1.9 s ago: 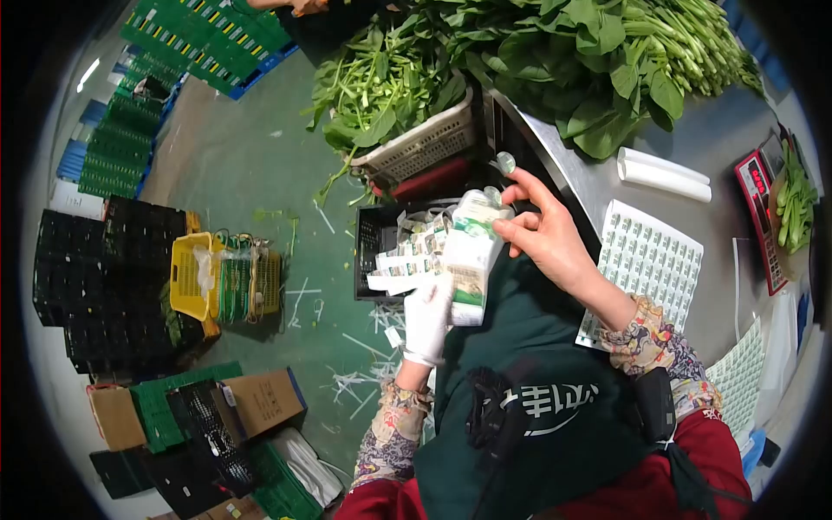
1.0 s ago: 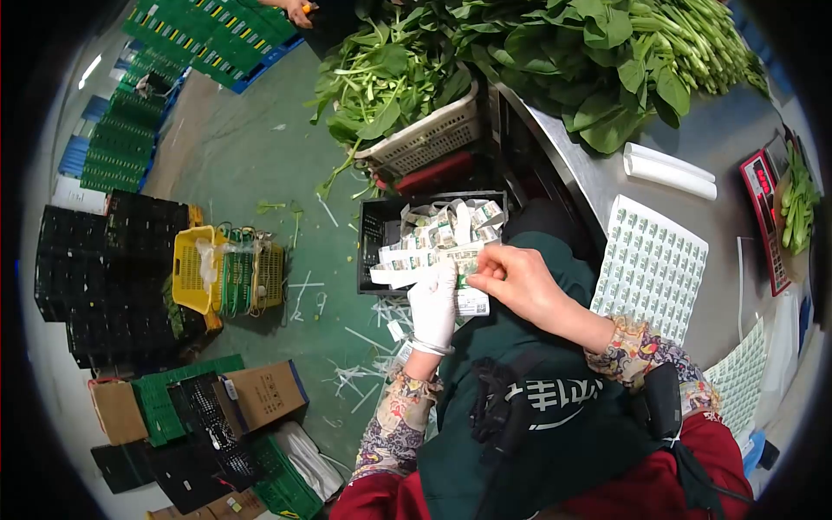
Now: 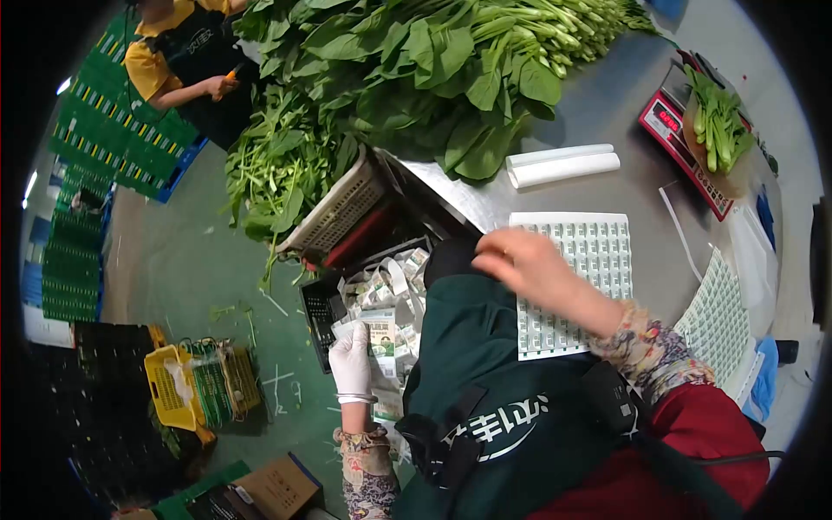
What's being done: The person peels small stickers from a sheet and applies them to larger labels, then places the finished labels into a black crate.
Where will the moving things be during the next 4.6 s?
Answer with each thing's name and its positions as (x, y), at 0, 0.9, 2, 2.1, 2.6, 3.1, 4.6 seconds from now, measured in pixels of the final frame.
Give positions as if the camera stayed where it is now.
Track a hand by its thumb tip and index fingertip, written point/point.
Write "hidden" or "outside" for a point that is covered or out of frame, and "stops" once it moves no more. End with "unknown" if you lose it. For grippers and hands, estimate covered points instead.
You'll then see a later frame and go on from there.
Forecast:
long strip of green and white labels: (378, 341) (420, 355) (452, 241) (439, 264) (453, 289) (389, 373) (395, 328)
sheet of small oval stickers: (576, 276) (503, 283) (556, 279) (558, 278) (550, 248) stops
left hand: (359, 326)/(370, 329) (419, 265)/(419, 258) (499, 228)/(498, 232) (500, 227)/(500, 235) (403, 223)/(406, 201) (413, 490)/(349, 453) (372, 469)/(371, 460)
right hand: (480, 266)/(488, 254) (565, 222)/(549, 196) (580, 219)/(578, 211) (593, 215)/(588, 212) (491, 293)/(460, 240) (398, 205)/(373, 173) (396, 217)/(355, 203)

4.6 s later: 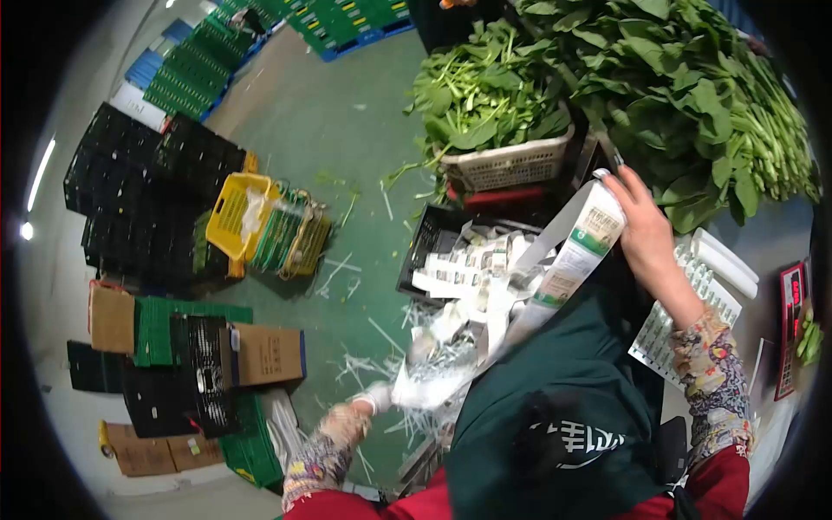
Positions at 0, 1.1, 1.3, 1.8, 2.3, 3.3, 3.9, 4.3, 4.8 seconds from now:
long strip of green and white labels: (539, 299) (521, 301) (519, 301) (530, 297) (537, 329) (546, 304) (537, 299) (534, 308) (533, 316)
left hand: (394, 401)/(397, 393) (501, 305)/(508, 307) (498, 296)/(504, 292) (505, 310)/(514, 305) (520, 304)/(526, 302) (518, 315)/(524, 317) (516, 304)/(529, 307) (521, 304)/(530, 306) (511, 304)/(514, 308)
right hand: (626, 213)/(608, 178) (580, 211)/(577, 188) (630, 146)/(622, 133) (547, 435)/(513, 405) (550, 329)/(540, 263) (572, 274)/(603, 212) (567, 270)/(570, 242) (544, 303)/(558, 280) (532, 317)/(549, 335)

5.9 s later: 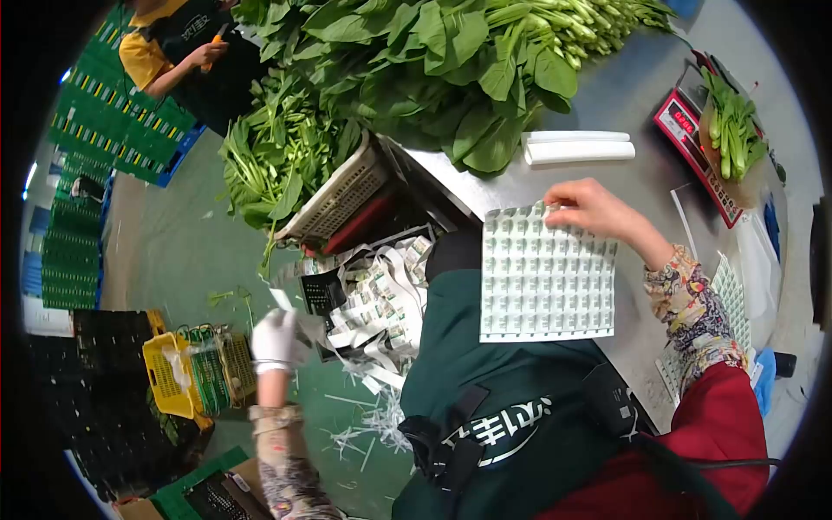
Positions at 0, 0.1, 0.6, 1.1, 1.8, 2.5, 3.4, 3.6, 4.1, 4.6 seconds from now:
long strip of green and white labels: (341, 338) (363, 300) (403, 273) (420, 270) (419, 322) (396, 359) (388, 330) stops
sheet of small oval stickers: (547, 274) (542, 278) (549, 295) (557, 293) (564, 265) stops
left hand: (295, 314)/(286, 308) (349, 301)/(331, 286) (490, 242)/(493, 236) (516, 234)/(516, 248) (338, 285)/(346, 243) (374, 343)/(388, 340) (386, 346)/(397, 330) (378, 341)/(393, 336) (385, 346)/(401, 337) (380, 345)/(385, 323)
right hand: (551, 221)/(551, 205) (545, 229)/(544, 214) (507, 226)/(505, 204) (522, 226)/(523, 215) (453, 307)/(416, 269) (395, 355)/(359, 301) (392, 321)/(387, 236) (396, 316)/(396, 242) (394, 299)/(393, 264) (394, 326)/(401, 287)

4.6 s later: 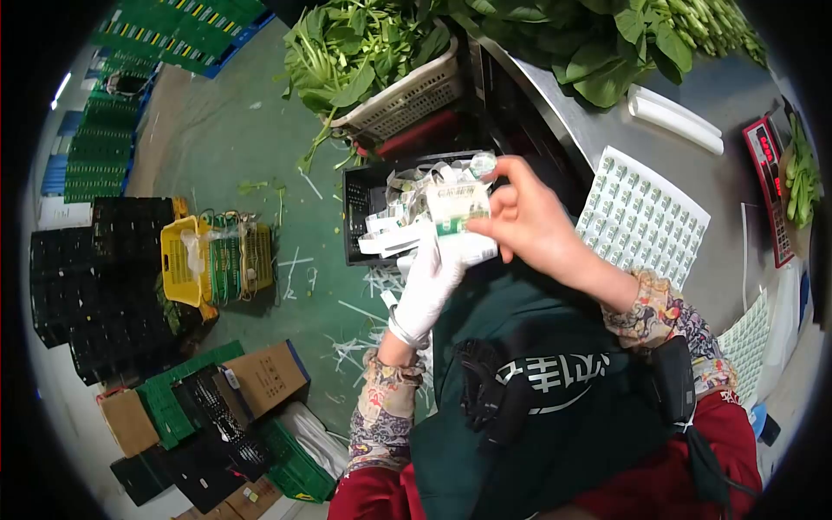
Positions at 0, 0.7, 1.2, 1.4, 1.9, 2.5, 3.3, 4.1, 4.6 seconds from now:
long strip of green and white labels: (462, 224) (447, 223) (490, 198) (489, 155) (477, 163) (504, 160) (551, 165) (489, 224) (425, 253)
sheet of small oval stickers: (642, 221) (642, 221) (596, 238) (572, 235) (528, 243) (592, 254) (644, 239) (641, 211) (641, 211)
left hand: (453, 241)/(460, 220) (419, 222)/(431, 220) (518, 210)/(495, 161) (499, 192)/(499, 170) (426, 207)/(433, 206) (498, 193)/(499, 193) (605, 165)/(602, 177) (410, 168)/(417, 132) (395, 239)/(411, 242)
right hand: (477, 222)/(492, 183) (511, 233)/(531, 231) (583, 171)/(589, 170) (593, 266)/(577, 232) (643, 192)/(645, 162) (679, 203)/(670, 204) (682, 195)/(678, 177) (528, 212)/(491, 161) (472, 200)/(447, 153)

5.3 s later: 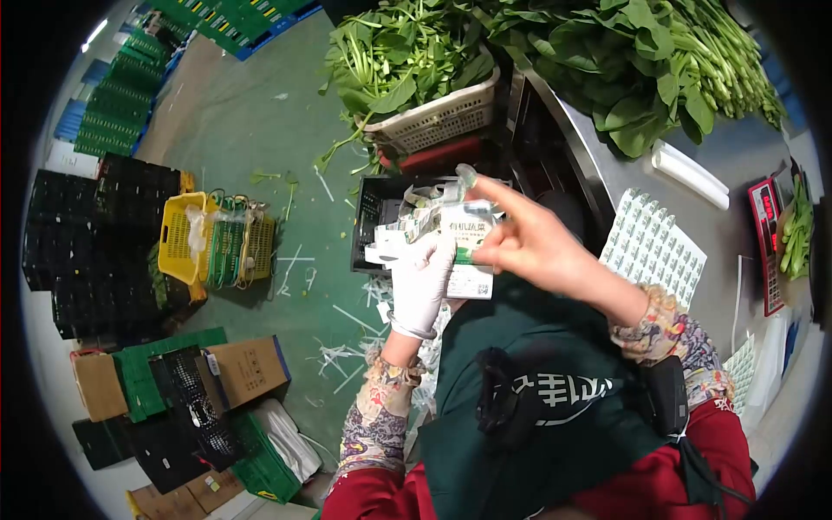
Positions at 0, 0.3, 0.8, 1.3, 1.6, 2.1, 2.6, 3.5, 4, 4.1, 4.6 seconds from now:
long strip of green and white labels: (469, 253) (471, 224) (463, 253) (467, 255) (483, 233) (472, 249) (475, 255) (545, 219) (548, 230) (523, 241) (448, 282)
sheet of small oval stickers: (653, 251) (653, 251) (653, 251) (653, 251) (653, 251) (653, 251) (653, 266) (660, 286) (659, 264) stops
left hand: (452, 242)/(462, 241) (454, 244)/(463, 234) (448, 231)/(461, 233) (444, 237)/(454, 236) (463, 253)/(467, 239) (446, 246)/(456, 246) (459, 231)/(452, 227) (631, 219)/(626, 217) (515, 158)/(512, 131) (477, 175)/(469, 141) (421, 268)/(431, 261)
right hand: (483, 251)/(476, 176) (479, 221)/(495, 136) (469, 246)/(479, 176) (478, 248)/(483, 199) (487, 206)/(499, 159) (475, 250)/(496, 258) (639, 203)/(648, 194) (661, 223)/(664, 216) (588, 259)/(608, 179) (548, 250)/(550, 181) (500, 215)/(484, 181)

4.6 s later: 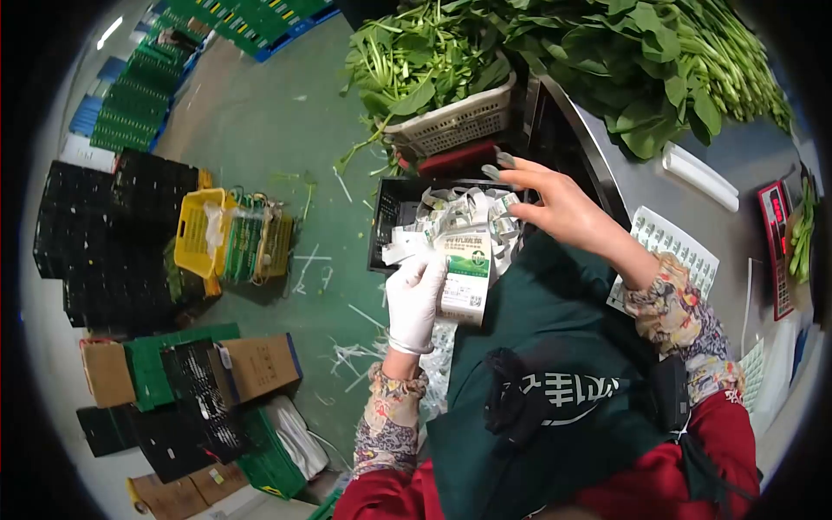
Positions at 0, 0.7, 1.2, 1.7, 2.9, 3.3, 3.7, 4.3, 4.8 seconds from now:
long strip of green and white labels: (465, 273) (461, 254) (477, 246) (472, 241) (476, 250) (461, 230) (464, 235) (499, 182) (514, 190)
sheet of small oval stickers: (672, 253) (672, 253) (672, 253) (672, 253) (672, 253) (672, 253) (632, 264) (558, 236) (556, 272)
left hand: (440, 258)/(450, 252) (442, 245)/(449, 244) (459, 259)/(463, 261) (462, 241)/(464, 232) (464, 248)/(470, 244) (440, 233)/(447, 231) (438, 198)/(427, 189) (474, 208)/(475, 198) (464, 228)/(460, 217)
right hand: (516, 210)/(500, 177) (478, 223)/(479, 153) (485, 201)/(494, 148) (484, 235)/(491, 172) (487, 238)/(497, 251) (594, 220)/(603, 211) (636, 214)/(639, 213) (627, 194)/(625, 162) (621, 211)/(616, 211)

